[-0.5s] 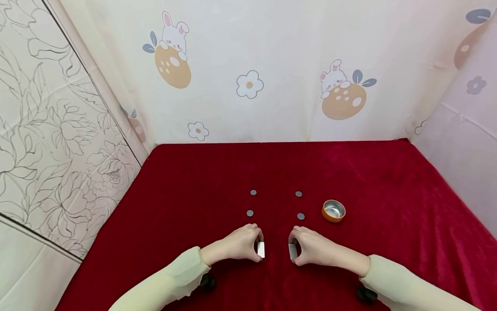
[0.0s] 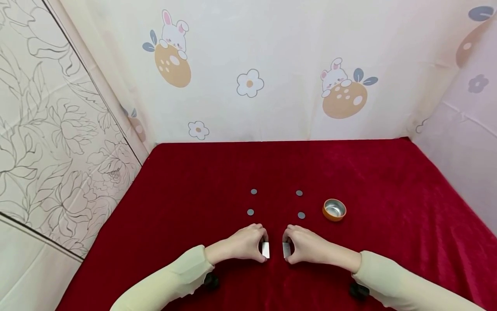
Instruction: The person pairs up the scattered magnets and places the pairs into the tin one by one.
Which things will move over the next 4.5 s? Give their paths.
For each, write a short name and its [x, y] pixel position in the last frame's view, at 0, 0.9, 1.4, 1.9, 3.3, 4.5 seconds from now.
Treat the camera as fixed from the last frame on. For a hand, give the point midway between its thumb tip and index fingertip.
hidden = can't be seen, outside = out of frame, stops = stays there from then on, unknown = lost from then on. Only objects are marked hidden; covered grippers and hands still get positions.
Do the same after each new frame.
silver rectangular magnet: [266, 250] [272, 252] [274, 255] [281, 246] [311, 208] [328, 207]
silver rectangular magnet: [287, 250] [279, 253] [282, 257] [289, 248] [319, 207] [335, 208]
left hand: [273, 253] [280, 255] [282, 254] [290, 244] [319, 204] [336, 204]
right hand: [294, 254] [286, 254] [304, 238] [327, 218] [345, 209] [342, 209]

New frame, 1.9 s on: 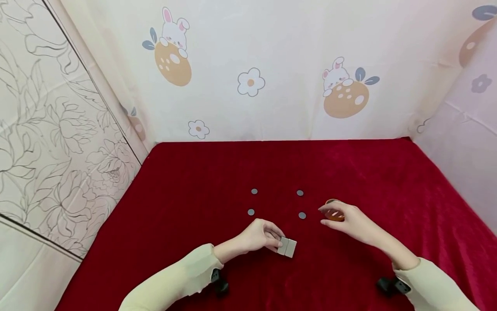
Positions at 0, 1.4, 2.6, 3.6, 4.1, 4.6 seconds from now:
silver rectangular magnet: [283, 246] [313, 208] [330, 208] hidden hidden hidden
silver rectangular magnet: [290, 249] [320, 208] [337, 208] hidden hidden hidden
left hand: [291, 244] [320, 205] [338, 204] [333, 206] [316, 208] [292, 210]
right hand: [329, 219] [346, 210] [343, 210] [342, 210] [335, 204] [317, 207]

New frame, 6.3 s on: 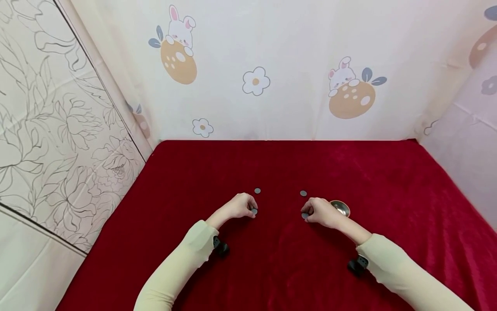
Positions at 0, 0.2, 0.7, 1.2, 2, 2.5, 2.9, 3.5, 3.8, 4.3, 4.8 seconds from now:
round gray magnet: [255, 211] [256, 211] [261, 211] [269, 212] [276, 213] [277, 213] stops
round gray magnet: [305, 215] [304, 214] [297, 213] [292, 213] [284, 213] stops
left hand: [264, 214] [265, 214] [271, 214] [279, 215] [286, 215] [287, 215] [287, 216] [289, 217] stops
right hand: [312, 217] [311, 217] [305, 216] [300, 215] [292, 215] [290, 216] [291, 217] [309, 213] [323, 210] [343, 209] [349, 209]

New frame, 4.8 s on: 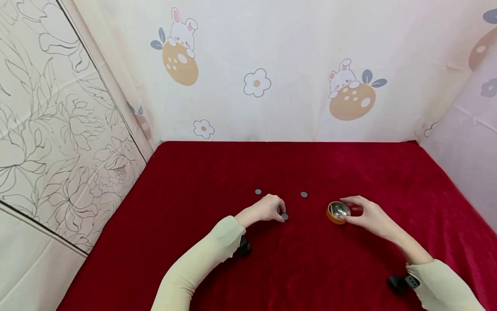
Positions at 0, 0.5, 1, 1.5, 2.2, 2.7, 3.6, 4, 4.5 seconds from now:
round gray magnet: [280, 213] [283, 213] [296, 211] [311, 209] [327, 207] hidden hidden hidden hidden
round gray magnet: [285, 216] [288, 217] [301, 214] [316, 211] [333, 210] [339, 208] hidden hidden hidden
left hand: [292, 219] [296, 220] [309, 218] [325, 214] [341, 213] [348, 211] [332, 205] [310, 197] [292, 193]
right hand: [349, 210] [351, 212] [352, 214] [351, 214] [351, 213] [351, 213] [346, 206] [332, 198] [319, 195]

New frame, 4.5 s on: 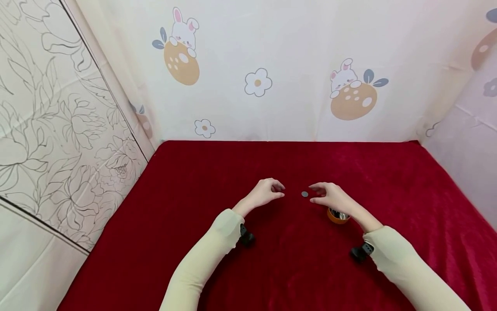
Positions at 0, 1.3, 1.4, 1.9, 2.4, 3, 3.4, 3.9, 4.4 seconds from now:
round gray magnet: hidden [259, 191] [260, 191] [261, 192] [267, 194] [274, 196] [277, 197] stops
round gray magnet: [304, 194] [305, 194] [305, 194] [303, 193] [294, 196] [286, 197] stops
left hand: [292, 193] [269, 192] [269, 192] [271, 194] [277, 195] [284, 198] [288, 199] [290, 200] [293, 201]
right hand: [319, 194] [312, 195] [312, 195] [311, 195] [302, 197] [294, 199] [291, 201] [294, 199] [311, 198]

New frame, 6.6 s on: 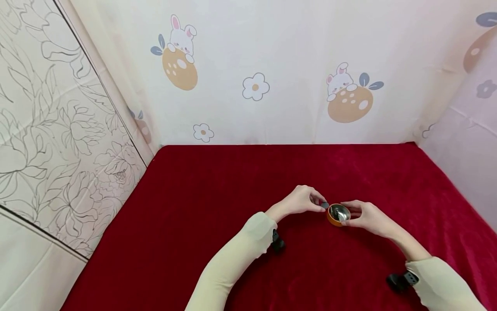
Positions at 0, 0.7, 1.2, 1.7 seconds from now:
round gray magnet: [325, 206] [338, 208] hidden hidden
left hand: [334, 208] [348, 212] [350, 212] [334, 206]

